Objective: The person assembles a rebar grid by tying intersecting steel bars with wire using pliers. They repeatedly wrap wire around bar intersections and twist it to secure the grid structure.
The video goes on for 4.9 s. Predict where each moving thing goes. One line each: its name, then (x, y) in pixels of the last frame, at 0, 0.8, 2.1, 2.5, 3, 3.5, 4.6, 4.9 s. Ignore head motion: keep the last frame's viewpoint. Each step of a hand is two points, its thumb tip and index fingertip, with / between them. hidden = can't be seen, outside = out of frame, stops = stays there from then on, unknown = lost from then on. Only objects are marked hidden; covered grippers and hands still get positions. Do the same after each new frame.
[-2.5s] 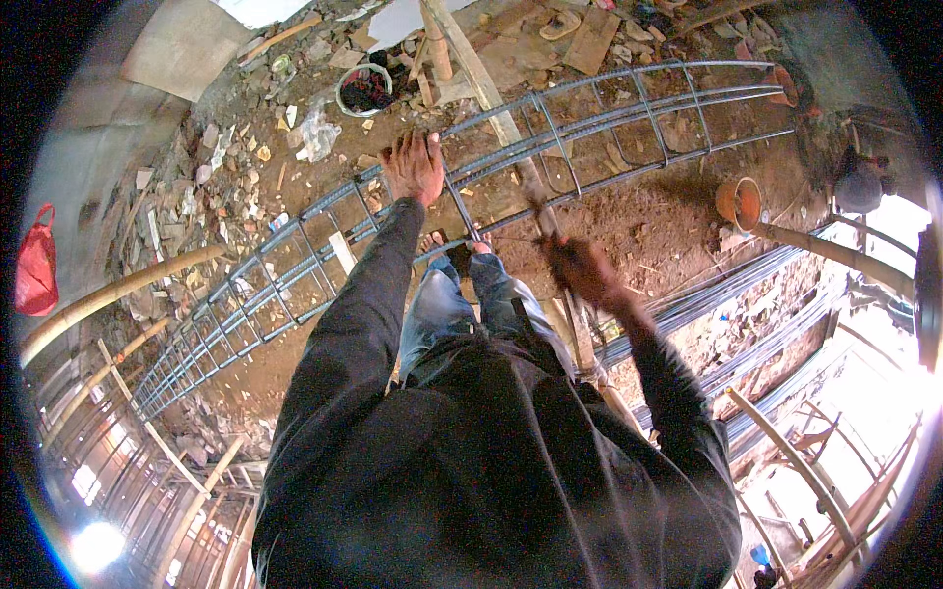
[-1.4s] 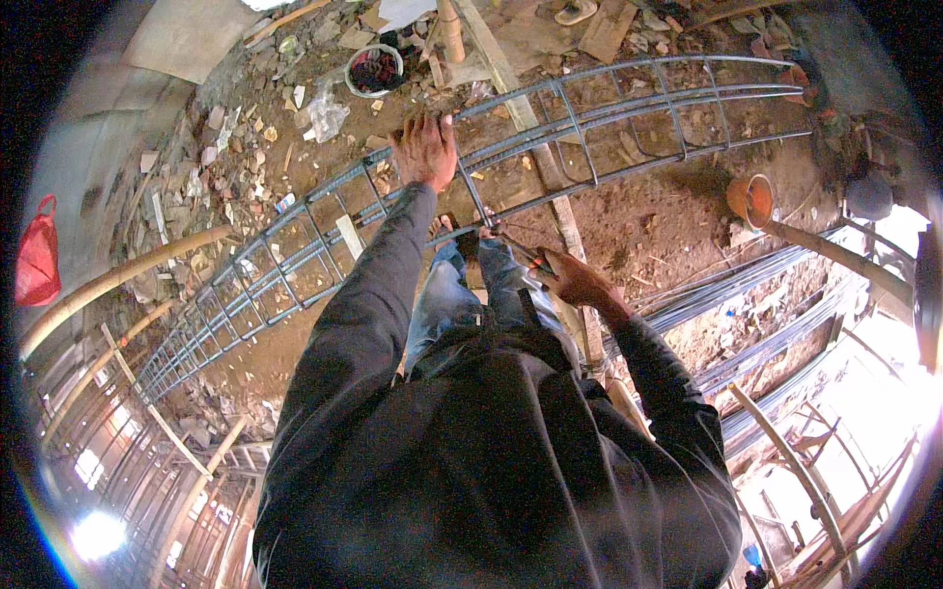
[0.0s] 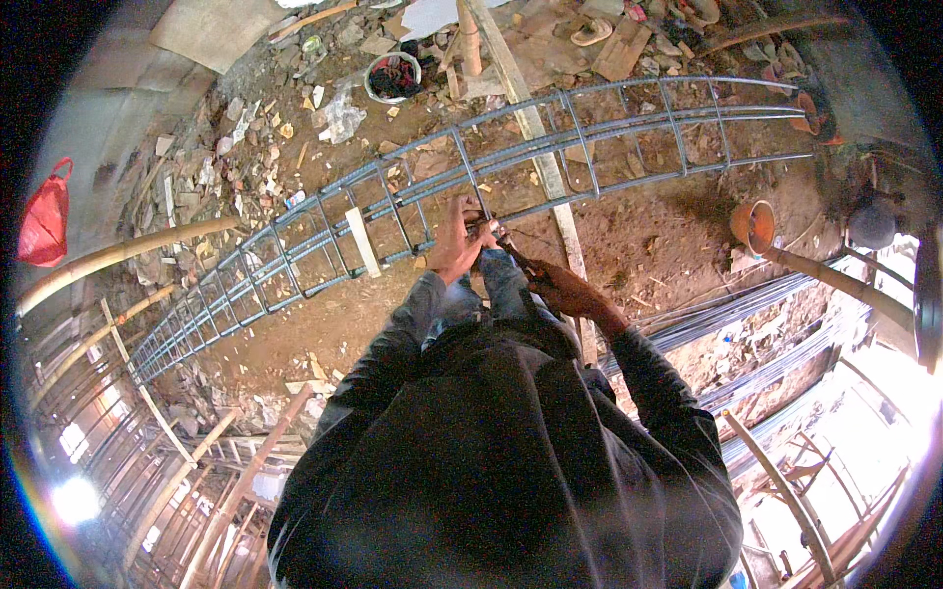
metal pliers with orange and black handles: (514, 252) (520, 250) (523, 252) (513, 251) (515, 255) (516, 254) (515, 259) (533, 289)
left hand: (492, 228)/(461, 197) (490, 221)/(454, 192) (495, 219)/(467, 192) (491, 219)/(467, 194) (488, 221)/(464, 197) (490, 221)/(469, 197) (483, 233)/(469, 223) (462, 239)/(463, 229)
right hand: (525, 291)/(518, 267) (526, 278)/(527, 270) (547, 291)/(554, 259) (532, 278)/(538, 287) (530, 288)/(522, 270) (529, 289)/(520, 268) (512, 311)/(521, 288) (519, 307)/(534, 270)

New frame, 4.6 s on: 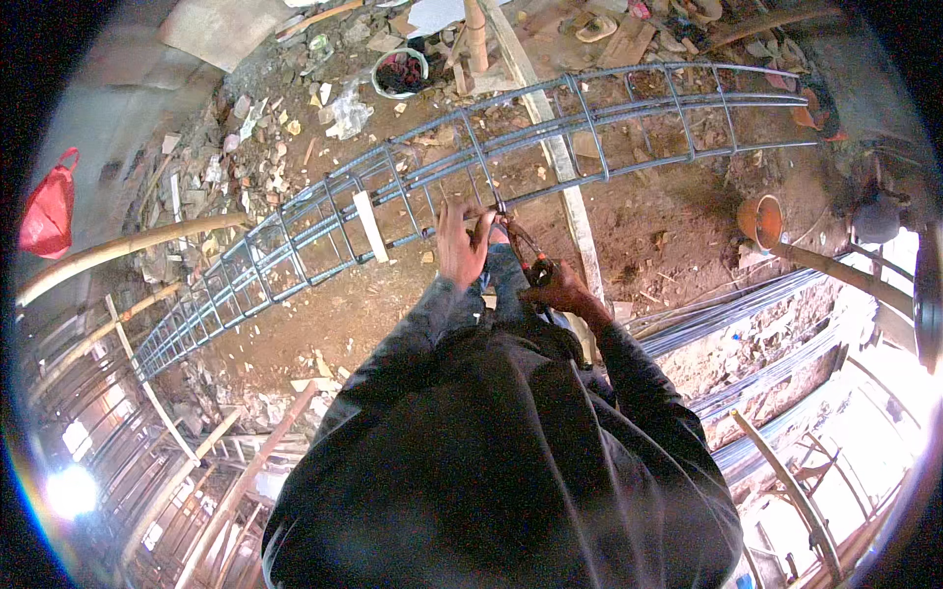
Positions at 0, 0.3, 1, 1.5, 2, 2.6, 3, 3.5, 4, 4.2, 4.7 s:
metal pliers with orange and black handles: (525, 246) (543, 277) (528, 255) stops
left hand: (493, 218)/(478, 208) (471, 229)/(471, 220) (467, 177)/(482, 165) (468, 177)/(483, 164) (473, 166)/(486, 151) (475, 168)/(486, 156) (474, 172)/(485, 165) (475, 187)/(483, 171) (480, 185)/(490, 173) (479, 186)/(488, 174) (473, 181)/(487, 169)
right hand: (522, 299)/(531, 276) (529, 294)/(544, 258) (535, 303)/(544, 265) (537, 277)/(537, 265) (545, 294)/(537, 261) (539, 307)/(533, 272) (544, 297)/(536, 263) (548, 296)/(543, 254) (532, 289)/(535, 253) (535, 290)/(537, 250) (530, 286)/(534, 269)

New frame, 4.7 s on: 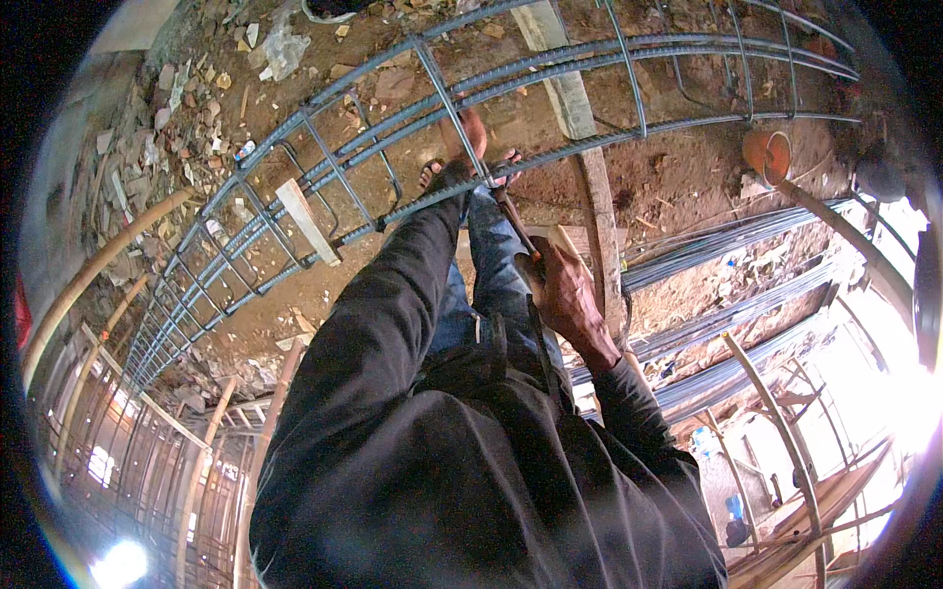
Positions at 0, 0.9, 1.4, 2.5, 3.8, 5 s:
metal pliers with orange and black handles: (517, 228) (491, 234) (497, 238) (485, 237) (476, 233) (477, 244)
left hand: (439, 112)/(457, 96) (424, 105)/(438, 96) (441, 108)/(440, 97) (426, 105)/(408, 100) (431, 102)/(415, 103) (396, 110)/(412, 102)
right hand: (528, 266)/(531, 243) (481, 273)/(480, 275) (490, 299)/(515, 257) (496, 282)/(508, 240) (489, 260)/(497, 235) (489, 312)/(481, 288)

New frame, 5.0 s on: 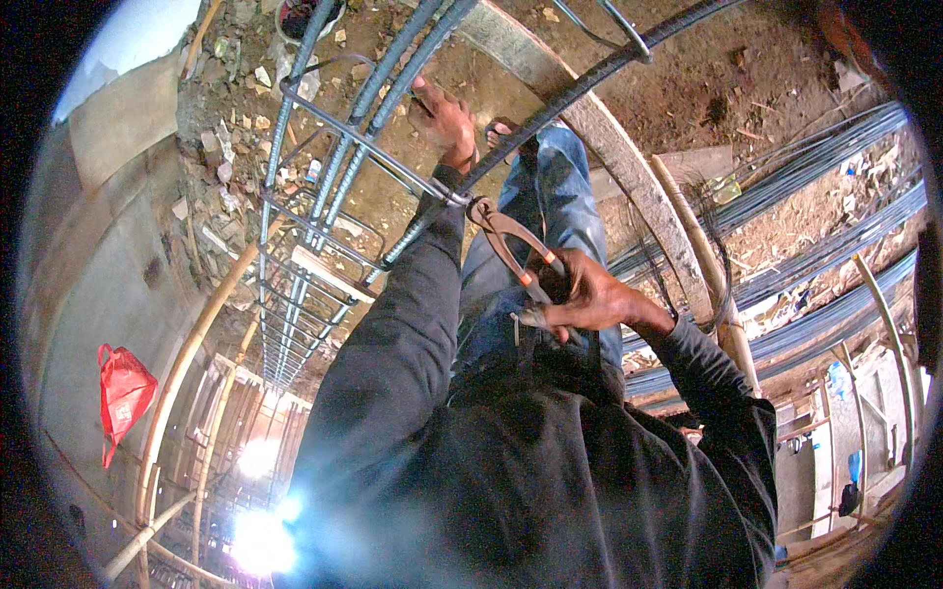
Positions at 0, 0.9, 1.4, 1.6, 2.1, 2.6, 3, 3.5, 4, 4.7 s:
metal pliers with orange and black handles: (511, 243) (514, 244) (511, 250) (515, 253) (518, 238) (541, 238) (558, 228) (552, 243) (546, 242) (565, 238)
left hand: (408, 101)/(424, 83) (413, 97)/(425, 91) (408, 98)/(416, 90) (406, 98)/(413, 90) (413, 94)/(421, 89) (456, 135)/(478, 129) (478, 196)/(489, 192) (494, 170)/(505, 172) (503, 156)/(512, 162) (509, 154)/(493, 147)
right hand: (533, 323)/(528, 290) (536, 297)/(531, 276) (534, 329)/(535, 257) (552, 338)/(536, 292) (536, 287)/(539, 256) (560, 322)/(533, 306) (545, 296)/(558, 290) (537, 308)/(548, 301) (545, 296)/(552, 284) (570, 286)/(575, 284)

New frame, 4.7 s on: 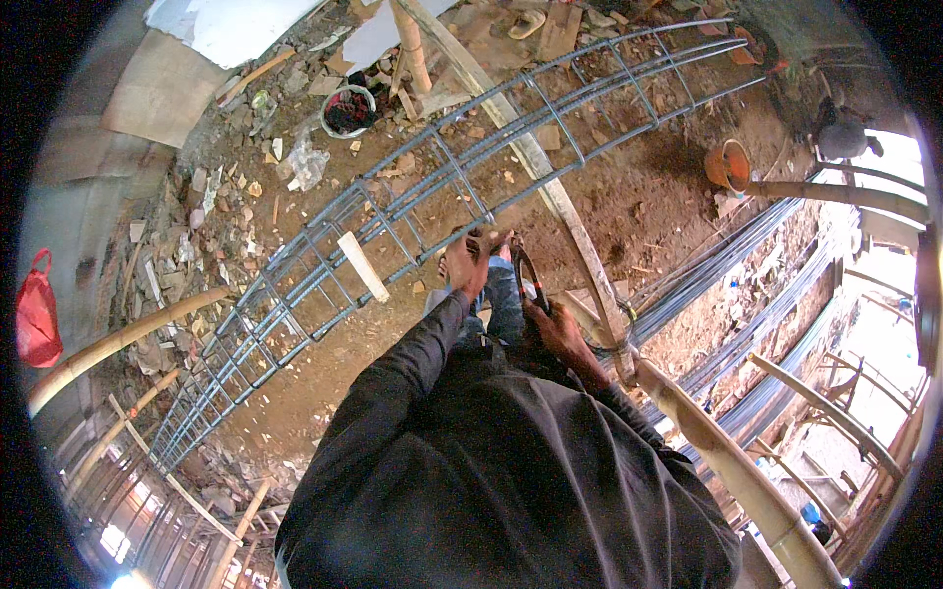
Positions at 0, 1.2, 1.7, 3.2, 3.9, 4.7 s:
metal pliers with orange and black handles: (528, 275) (516, 265) (510, 258) (508, 267) stops
left hand: (490, 236)/(479, 233) (478, 261)/(478, 266) (457, 217)/(451, 212) (474, 202)/(471, 217) stops
right hand: (531, 304)/(530, 315) (520, 298)/(514, 282) (516, 289)/(519, 273) (521, 293)/(514, 295) (537, 303)/(546, 270) (517, 289)/(516, 307)

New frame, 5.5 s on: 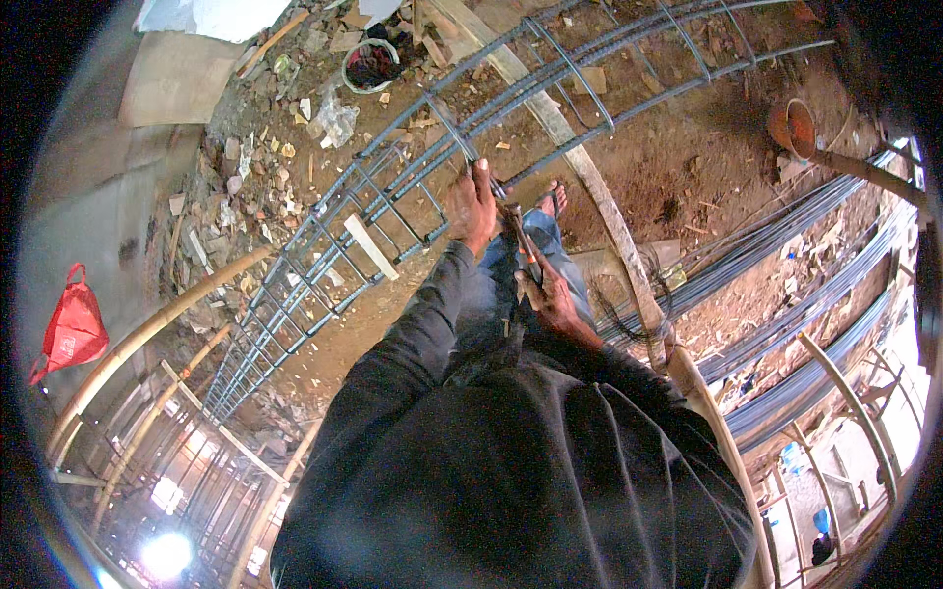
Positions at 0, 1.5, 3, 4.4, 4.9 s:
metal pliers with orange and black handles: (522, 243) (512, 240) (623, 61) (488, 110) (491, 114)
short pale wooden stick: (370, 247) (370, 247) (329, 196) (391, 138) (395, 139)
left hand: (488, 168)/(484, 178) (485, 158)/(483, 174) (325, 185)/(330, 177) (431, 128)/(413, 105) (430, 135)/(416, 111)
right hand: (518, 275)/(527, 243) (497, 261)/(500, 257) (615, 67)/(629, 38) (489, 117)/(491, 106) (492, 126)/(500, 110)

